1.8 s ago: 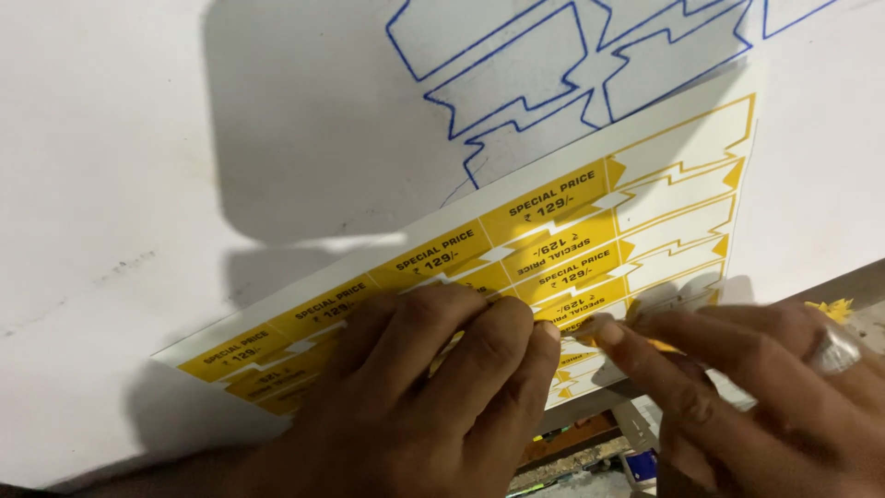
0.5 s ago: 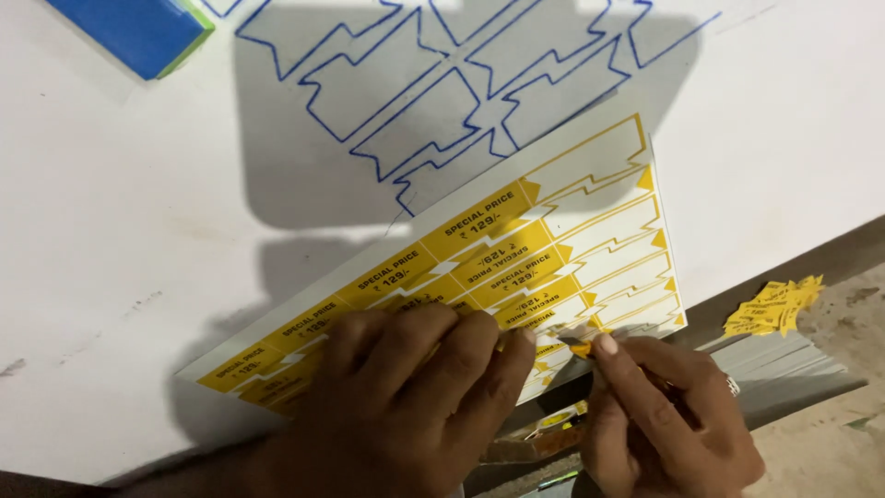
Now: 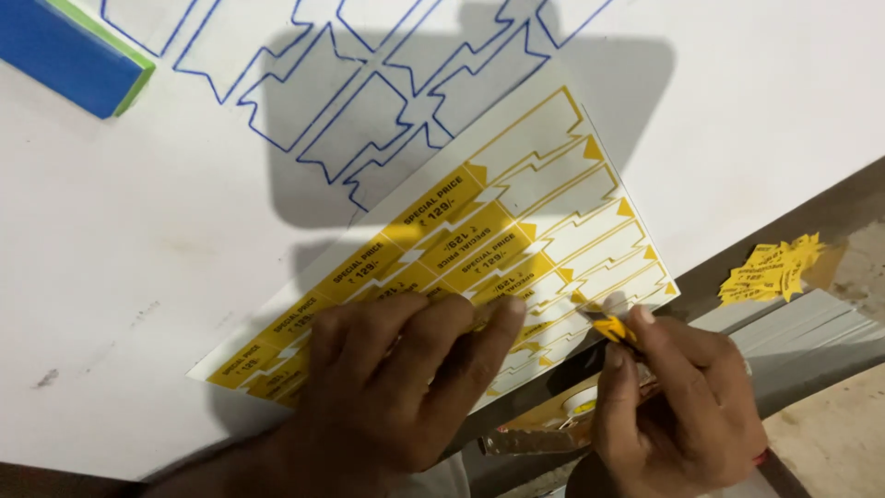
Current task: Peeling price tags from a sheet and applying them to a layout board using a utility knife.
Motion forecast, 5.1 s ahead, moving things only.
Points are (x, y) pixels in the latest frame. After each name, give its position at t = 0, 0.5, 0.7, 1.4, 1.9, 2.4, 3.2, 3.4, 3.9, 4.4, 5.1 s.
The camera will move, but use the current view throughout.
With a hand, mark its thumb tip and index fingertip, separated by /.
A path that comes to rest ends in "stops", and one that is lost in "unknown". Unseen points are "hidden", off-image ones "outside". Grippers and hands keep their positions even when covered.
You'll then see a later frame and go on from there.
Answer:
yellow and white price tag sheet: (477, 277) (468, 282) (464, 273) (461, 269) (469, 252) (467, 252) (461, 273) (463, 277) (457, 272) stops
yellow utility knife: (615, 331) (564, 353) (543, 349) (526, 345) (565, 323) (554, 335) (557, 343) (551, 339) (536, 318) (528, 312) (545, 332)
left hand: (474, 353)/(504, 301) (471, 366)/(490, 322) (467, 358)/(482, 319) (474, 353)/(483, 310) (470, 347)/(484, 299) (463, 353)/(478, 297) (480, 345)/(499, 281) (478, 346)/(496, 286) (477, 355)/(492, 271) (472, 339)/(493, 265) (464, 338)/(495, 265)
right hand: (618, 345)/(639, 313) (580, 368)/(594, 336) (553, 382)/(557, 338) (533, 381)/(529, 348) (594, 364)/(566, 312) (581, 383)/(558, 336) (549, 369)/(575, 324) (542, 362)/(569, 315) (528, 350)/(543, 304) (514, 351)/(525, 307) (539, 370)/(552, 326)

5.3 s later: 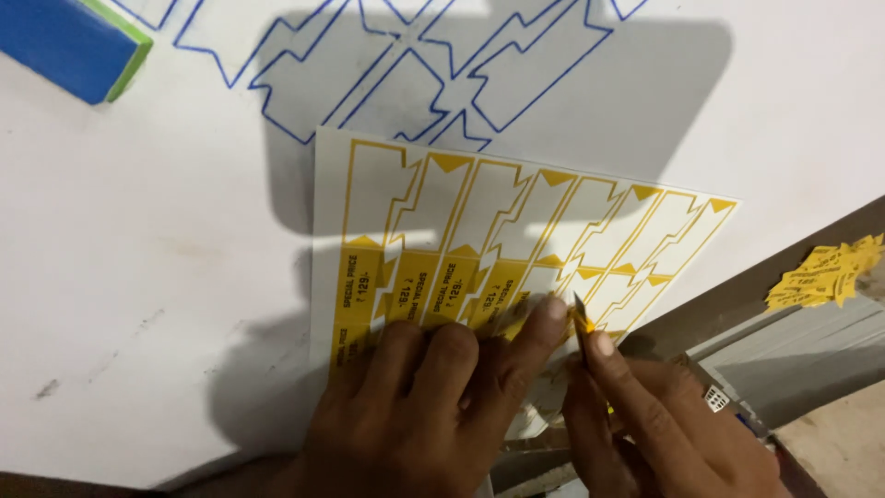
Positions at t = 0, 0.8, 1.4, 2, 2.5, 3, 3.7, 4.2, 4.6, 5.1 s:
yellow and white price tag sheet: (484, 302) (480, 304) (484, 310) (474, 304) (448, 313) (440, 307) (432, 312) (442, 340) (442, 340) (434, 341)
yellow utility knife: (586, 329) (581, 325) (607, 323) (638, 304) (612, 328) (610, 324) (606, 323) (764, 409) (805, 447) outside
left hand: (497, 375)/(542, 301) (493, 357)/(539, 297) (498, 355)/(539, 301) (500, 371)/(530, 305) (495, 383)/(514, 309) (492, 370)/(500, 307) (493, 360)/(497, 315) (561, 444)/(536, 450) (551, 450)/(545, 458) (496, 400)/(514, 352)
right hand: (578, 388)/(593, 332) (592, 380)/(592, 327) (627, 361)/(632, 319) (674, 354)/(648, 307) (646, 349)/(610, 336) (645, 345)/(615, 322) (649, 360)/(616, 322) (710, 381)/(711, 339) (685, 408)/(696, 403) (811, 284)/outside

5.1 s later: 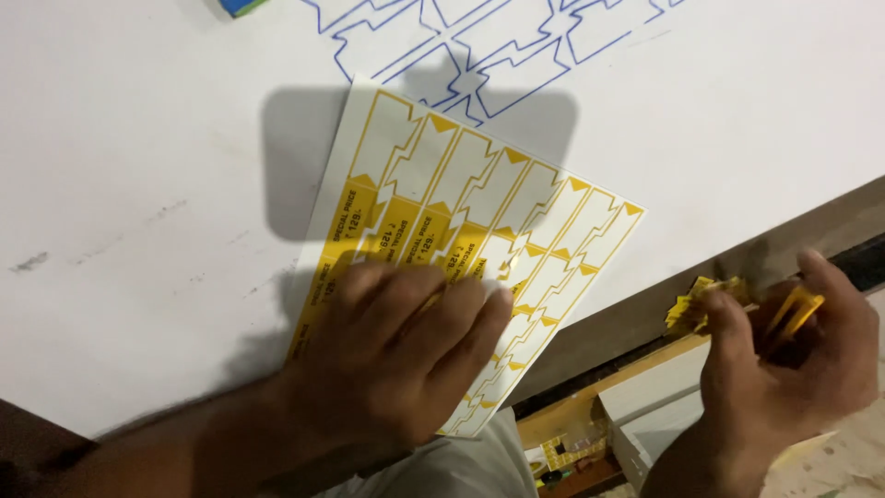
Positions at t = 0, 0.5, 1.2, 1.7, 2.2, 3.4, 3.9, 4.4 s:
yellow and white price tag sheet: (436, 263) (442, 254) (479, 290) (474, 281) (457, 263) (467, 252) (466, 249) (458, 255)
yellow utility knife: (788, 315) (595, 334) (563, 313) (543, 308) (545, 300) (564, 323) (565, 326) (576, 309)
left hand: (473, 334)/(495, 286) (477, 318)/(499, 272) (507, 325)/(462, 301) (506, 296)/(492, 242) (487, 282)/(476, 232) (496, 285)/(482, 233) (487, 285)/(482, 239) (473, 296)/(486, 248)
right hand: (720, 297)/(779, 280) (608, 354)/(623, 309) (576, 345)/(585, 303) (584, 359)/(564, 309) (582, 352)/(560, 300) (596, 370)/(583, 321) (602, 377)/(588, 322) (626, 353)/(595, 299)

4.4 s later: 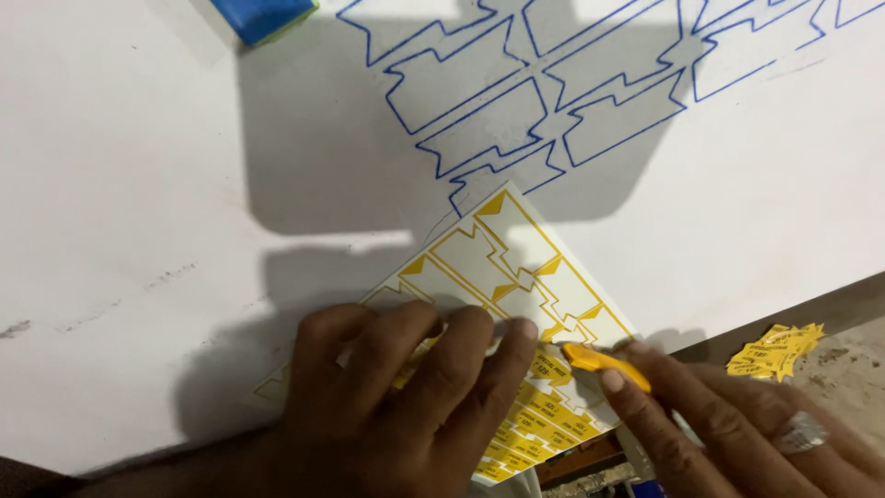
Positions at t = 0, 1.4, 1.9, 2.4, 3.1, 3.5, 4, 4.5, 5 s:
yellow and white price tag sheet: (477, 349) (466, 354) (473, 366) (467, 371) (463, 358) (465, 360) (514, 364) (557, 372) (556, 388)
yellow utility knife: (602, 364) hidden (619, 311) (610, 353) (604, 344) (614, 352) (618, 352) (583, 359) (544, 379)
left hand: (488, 380)/(511, 328) (497, 372)/(523, 341) (483, 385)/(503, 358) (493, 387)/(522, 331) (493, 384)/(519, 324) (497, 380)/(523, 323) (491, 365)/(527, 321) (514, 384)/(503, 341) (475, 374)/(535, 325)

